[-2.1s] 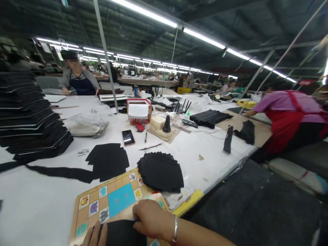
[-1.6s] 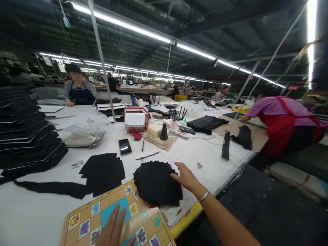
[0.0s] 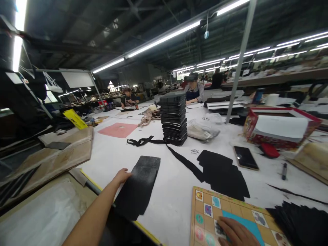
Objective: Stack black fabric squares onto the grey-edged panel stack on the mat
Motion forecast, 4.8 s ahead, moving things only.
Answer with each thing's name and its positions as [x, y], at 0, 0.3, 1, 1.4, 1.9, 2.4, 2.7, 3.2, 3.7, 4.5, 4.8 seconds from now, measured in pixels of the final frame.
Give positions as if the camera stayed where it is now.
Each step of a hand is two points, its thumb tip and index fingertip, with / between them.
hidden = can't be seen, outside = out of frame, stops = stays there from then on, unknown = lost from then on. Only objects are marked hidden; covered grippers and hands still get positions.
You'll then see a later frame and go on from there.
stack of black panels with grey edges: [138, 187] [146, 191] [153, 187] [176, 214] [191, 226] [197, 229] [213, 233] [230, 244] [227, 230] stops
left hand: [132, 171]/[130, 170] [141, 171]/[138, 171] [149, 174]/[146, 169] [175, 194]/[173, 178] [173, 187]/[172, 184] [178, 225]/[170, 207] [196, 215]/[189, 198] outside/[193, 243] outside outside outside

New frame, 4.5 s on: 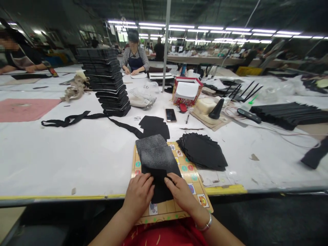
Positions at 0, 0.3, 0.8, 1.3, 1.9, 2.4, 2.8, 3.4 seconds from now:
black fabric square: [160, 179] [211, 155] [167, 193] [171, 195] [171, 195] [169, 195] [172, 196] [173, 198]
left hand: [151, 186]/[154, 179] [154, 183]/[155, 174] [144, 186]/[148, 182] [155, 188]/[155, 178] [155, 188]/[155, 178] [150, 182]/[147, 172] [162, 184]/[162, 175] [167, 190]/[168, 175]
right hand: [165, 178]/[164, 184] [221, 155]/[214, 153] [162, 197]/[161, 194] [162, 176]/[164, 173] [166, 177]/[160, 174] [165, 178]/[160, 176] [183, 178]/[176, 175] [185, 182]/[179, 178]

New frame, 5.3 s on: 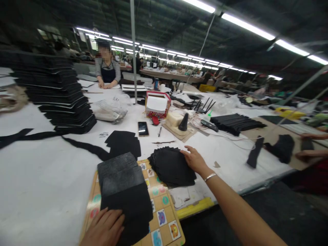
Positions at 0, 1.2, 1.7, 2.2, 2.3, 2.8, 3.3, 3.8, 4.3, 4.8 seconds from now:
black fabric square: [129, 211] [125, 210] [122, 213] [126, 212] [127, 212] [122, 243] [121, 242] [119, 242] [123, 241] [129, 240]
left hand: [119, 231]/[125, 221] [93, 225]/[97, 215] [105, 234]/[111, 222] [107, 220]/[111, 210] [97, 220]/[103, 212] [103, 234]/[104, 220] [102, 234]/[103, 220] [101, 230]/[100, 215] [114, 227]/[113, 213] [124, 233]/[126, 206]
right hand: [185, 157]/[180, 153] [122, 233]/[119, 234] [128, 214]/[125, 224] unknown

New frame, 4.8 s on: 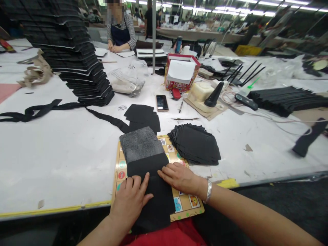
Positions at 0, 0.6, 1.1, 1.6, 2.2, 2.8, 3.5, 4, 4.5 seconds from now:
black fabric square: [155, 202] [151, 203] [165, 187] [197, 148] [196, 145] stops
black fabric square: hidden hidden hidden [151, 178] [150, 174] [146, 175] [147, 145] [144, 141] [217, 103]
left hand: [148, 193]/[149, 174] [141, 193]/[139, 176] unknown
right hand: [166, 178]/[158, 173] [164, 182]/[158, 175] [182, 167]/[182, 164] [216, 136]/[216, 130] [162, 184]/[156, 171] [159, 173]/[153, 178] [208, 133]/[204, 136] [138, 138]/[140, 129] [204, 108]/[202, 109]

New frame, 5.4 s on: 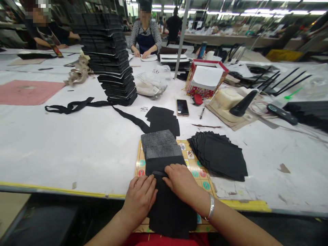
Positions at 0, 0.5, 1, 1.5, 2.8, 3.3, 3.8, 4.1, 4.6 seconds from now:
black fabric square: [172, 205] [171, 206] [166, 205] [172, 209] [169, 205] [178, 183] [217, 157] [220, 156] [220, 156]
black fabric square: hidden hidden hidden hidden hidden hidden [168, 177] [168, 178] [167, 170]
left hand: [155, 188]/[158, 180] [155, 188]/[157, 180] [152, 184]/[150, 172] [165, 191]/[165, 177] [157, 194]/[155, 174] unknown
right hand: [165, 177]/[167, 176] [170, 183]/[163, 177] [168, 183]/[162, 178] [193, 188]/[184, 182] [189, 192]/[183, 183] [211, 178]/[213, 176] [233, 151]/[235, 141] [184, 195]/[179, 173] [179, 173]/[177, 176]

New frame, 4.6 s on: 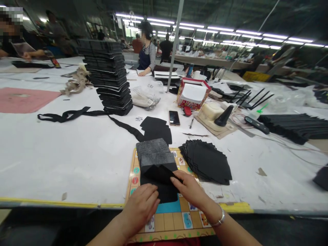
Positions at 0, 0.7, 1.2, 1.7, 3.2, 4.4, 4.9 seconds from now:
black fabric square: [160, 176] [165, 189] [164, 206] [165, 206] [167, 208] [167, 208] [162, 206]
left hand: [156, 199]/[158, 193] [140, 175]/[143, 170] [147, 194]/[148, 185] [147, 194]/[148, 185] [155, 194]/[155, 181] [165, 201]/[168, 180] [146, 198]/[145, 180]
right hand: [171, 178]/[170, 182] [181, 206]/[174, 201] [155, 180]/[155, 177] [154, 182]/[156, 176] [170, 186]/[163, 181] [190, 186]/[181, 180] [173, 189]/[171, 182]

